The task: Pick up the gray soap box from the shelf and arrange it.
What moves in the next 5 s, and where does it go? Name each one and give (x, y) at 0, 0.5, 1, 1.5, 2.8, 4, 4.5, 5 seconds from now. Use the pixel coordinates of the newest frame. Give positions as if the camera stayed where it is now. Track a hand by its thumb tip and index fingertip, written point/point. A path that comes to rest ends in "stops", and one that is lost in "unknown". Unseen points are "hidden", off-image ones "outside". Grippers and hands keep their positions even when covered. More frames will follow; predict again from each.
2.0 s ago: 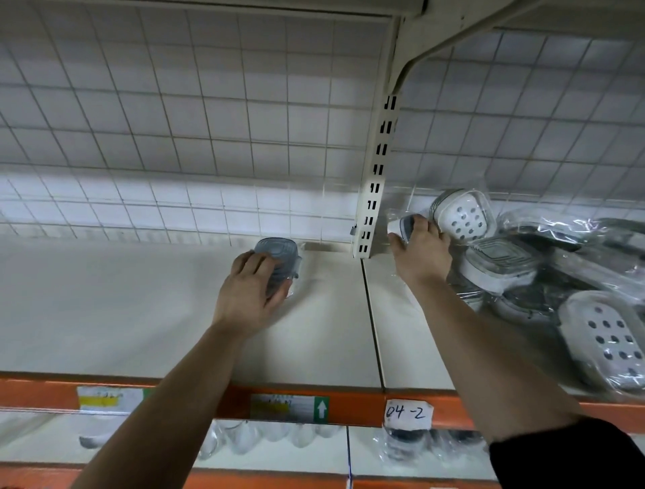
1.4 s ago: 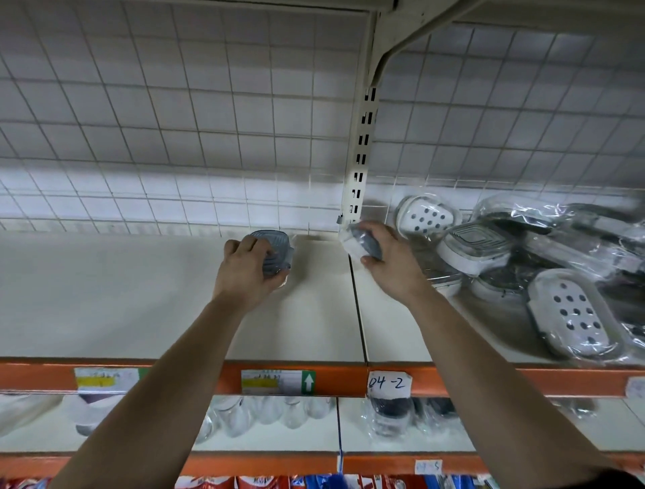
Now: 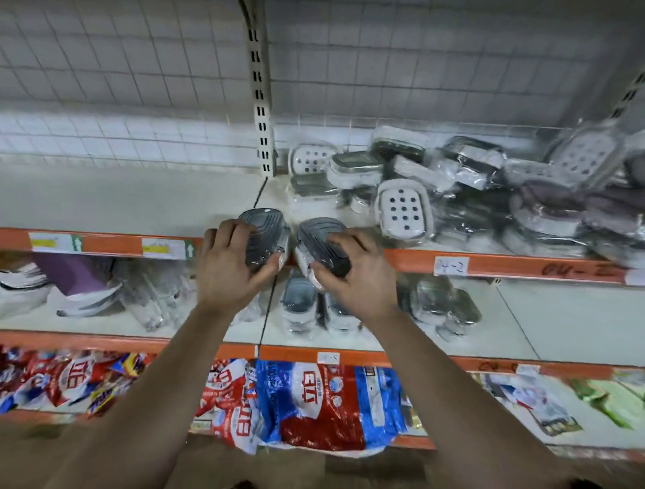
blue-gray lidded soap box: (262, 237) (378, 334) (397, 304) (388, 295) (383, 300) stops
blue-gray lidded soap box: (322, 249) (435, 342) (439, 336) (428, 345) (342, 314) (339, 298) (345, 302) (345, 302)
left hand: (274, 253)/(251, 236) (398, 355)/(368, 332) (412, 316)/(390, 303) (405, 303)/(382, 292) (294, 334)/(286, 338) (286, 324)/(282, 327) (348, 305)/(341, 309) (344, 251)/(336, 256)
right hand: (316, 263)/(328, 242) (454, 361)/(458, 341) (444, 342)/(451, 330) (431, 350)/(439, 340) (332, 330)/(346, 319) (319, 315)/(328, 310) (413, 294)/(414, 288) (434, 239)/(430, 232)

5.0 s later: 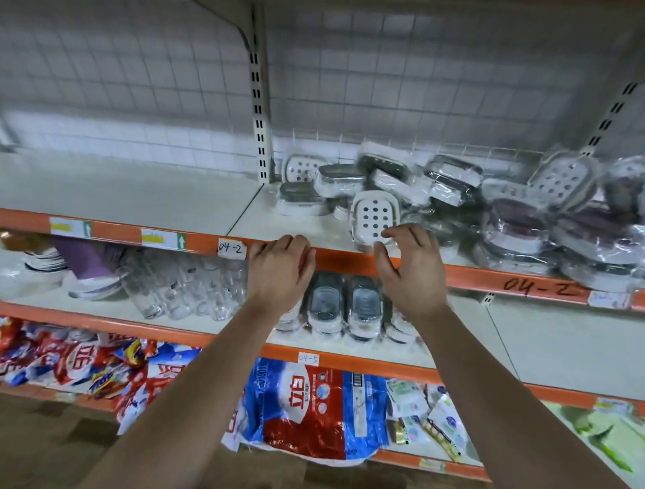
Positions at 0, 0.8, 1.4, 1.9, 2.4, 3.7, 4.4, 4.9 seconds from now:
blue-gray lidded soap box: (374, 219) (371, 218) (364, 218) (351, 210) (328, 223) (340, 233) (365, 332) (335, 303)
gray lidded soap box: (302, 198) (302, 198) (302, 198) (302, 198) (302, 198) (294, 212) (287, 311) (293, 338)
left hand: (306, 248)/(302, 253) (315, 205)/(310, 210) (310, 206)/(305, 214) (304, 199)/(302, 205) (285, 195)/(287, 200) (295, 214)/(287, 203) (296, 331)/(276, 310) (299, 353)/(285, 336)
right hand: (381, 242)/(384, 237) (381, 215)/(400, 211) (385, 215)/(396, 210) (348, 210)/(353, 207) (327, 223)/(330, 210) (337, 232)/(346, 227) (362, 348)/(373, 333) (325, 308)/(338, 304)

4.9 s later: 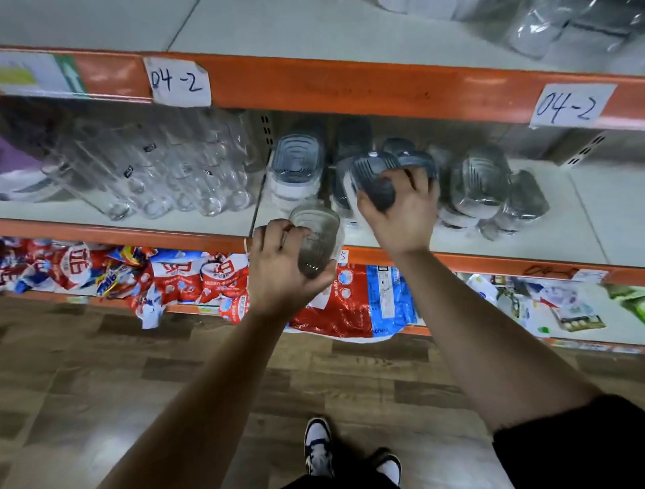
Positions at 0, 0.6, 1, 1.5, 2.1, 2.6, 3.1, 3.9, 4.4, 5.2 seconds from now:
blue-gray lidded soap box: (375, 181) (354, 164) (361, 175) stops
gray lidded soap box: (315, 238) (329, 250) (370, 268) (528, 266) (549, 186) (533, 178) (526, 192) stops
left hand: (330, 261)/(303, 237) (340, 270)/(317, 247) (381, 290)/(360, 263) (544, 289)/(515, 261) (584, 203)/(545, 189) (577, 189)/(528, 180) (605, 219)/(565, 228) (595, 3)/(530, 48) outside outside
right hand: (362, 191)/(380, 182) (341, 163)/(353, 159) (420, 197)/(412, 189) (597, 253)/(569, 234) (612, 253)/(593, 244) (604, 255)/(590, 245) outside outside (623, 13)/outside (599, 19)/outside

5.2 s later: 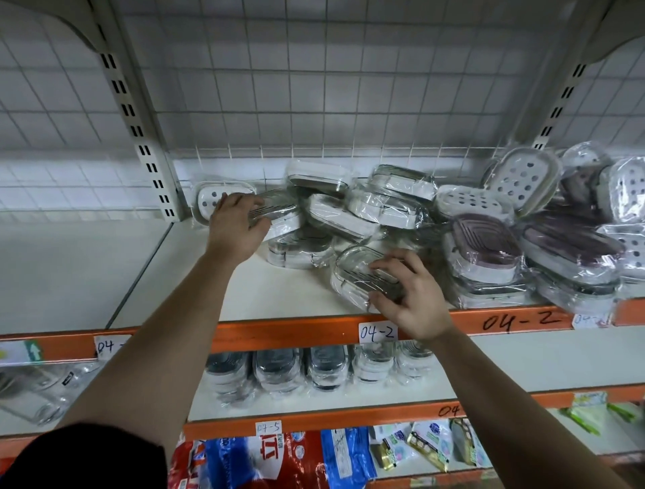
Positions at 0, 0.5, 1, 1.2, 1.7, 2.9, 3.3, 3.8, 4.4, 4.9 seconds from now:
gray lidded soap box: (273, 213) (263, 229) (324, 286) (380, 333) (529, 413) (472, 353) (456, 328) (453, 322) stops
gray lidded soap box: (366, 277) (368, 278) (418, 314) (487, 349) (566, 414) (530, 390) (524, 379) (523, 380) (495, 376) (454, 353)
left hand: (266, 218)/(261, 208) (265, 231)/(253, 214) (330, 299)/(299, 276) (387, 344)/(348, 317) (518, 425)/(481, 396) (475, 367)/(458, 359) (457, 334)/(440, 325) (448, 342)/(438, 321) (441, 395)/(434, 403) (437, 399)/(431, 407)
right hand: (371, 292)/(370, 266) (372, 281)/(371, 264) (433, 336)/(426, 308) (513, 382)/(495, 347) (585, 434)/(571, 413) (534, 398)/(531, 391) (529, 390)/(522, 380) (525, 392)/(520, 383) (492, 382)/(489, 374) (447, 357)/(452, 356)

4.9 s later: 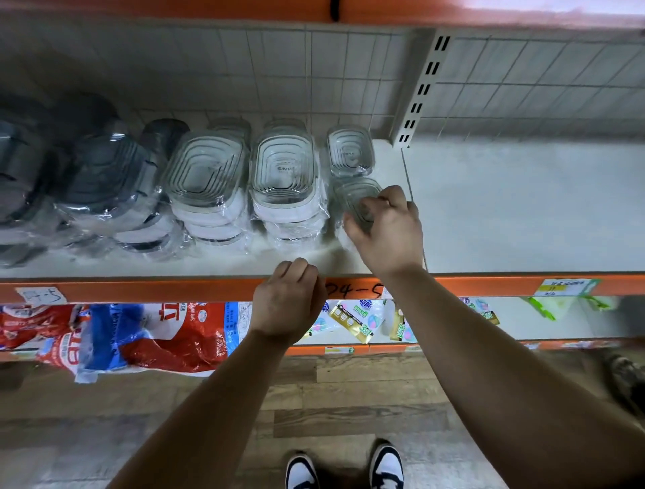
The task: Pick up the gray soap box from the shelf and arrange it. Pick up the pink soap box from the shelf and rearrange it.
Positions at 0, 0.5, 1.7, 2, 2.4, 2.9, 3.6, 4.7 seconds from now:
right hand: (348, 213)/(363, 213) (369, 239)/(367, 226) unknown

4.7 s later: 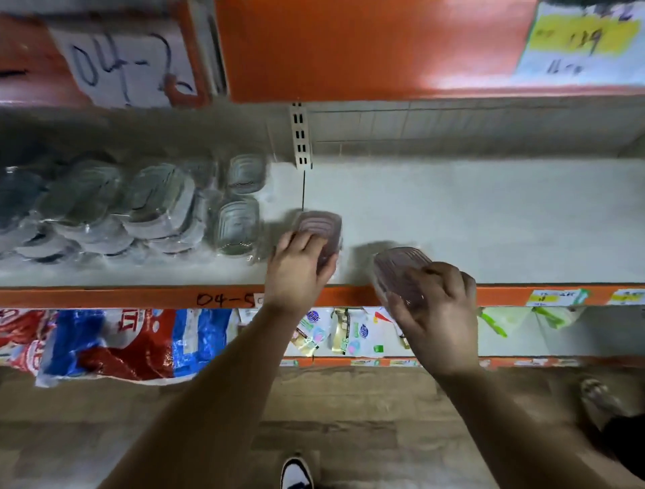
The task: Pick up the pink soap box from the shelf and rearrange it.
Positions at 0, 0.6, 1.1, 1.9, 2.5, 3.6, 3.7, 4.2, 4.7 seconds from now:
pink lidded soap box: (316, 235) (326, 174) (330, 177) (322, 181) stops
pink lidded soap box: (403, 277) (396, 256) (391, 258) (368, 181) stops
left hand: (331, 253)/(320, 251) (339, 183)/(328, 176) (349, 193)/(335, 180) (312, 251)/(306, 252) (308, 255)/(308, 253) unknown
right hand: (396, 290)/(409, 274) (390, 282)/(403, 265) (386, 286)/(401, 267) (369, 200)/(388, 193) (375, 229)/(385, 209) unknown

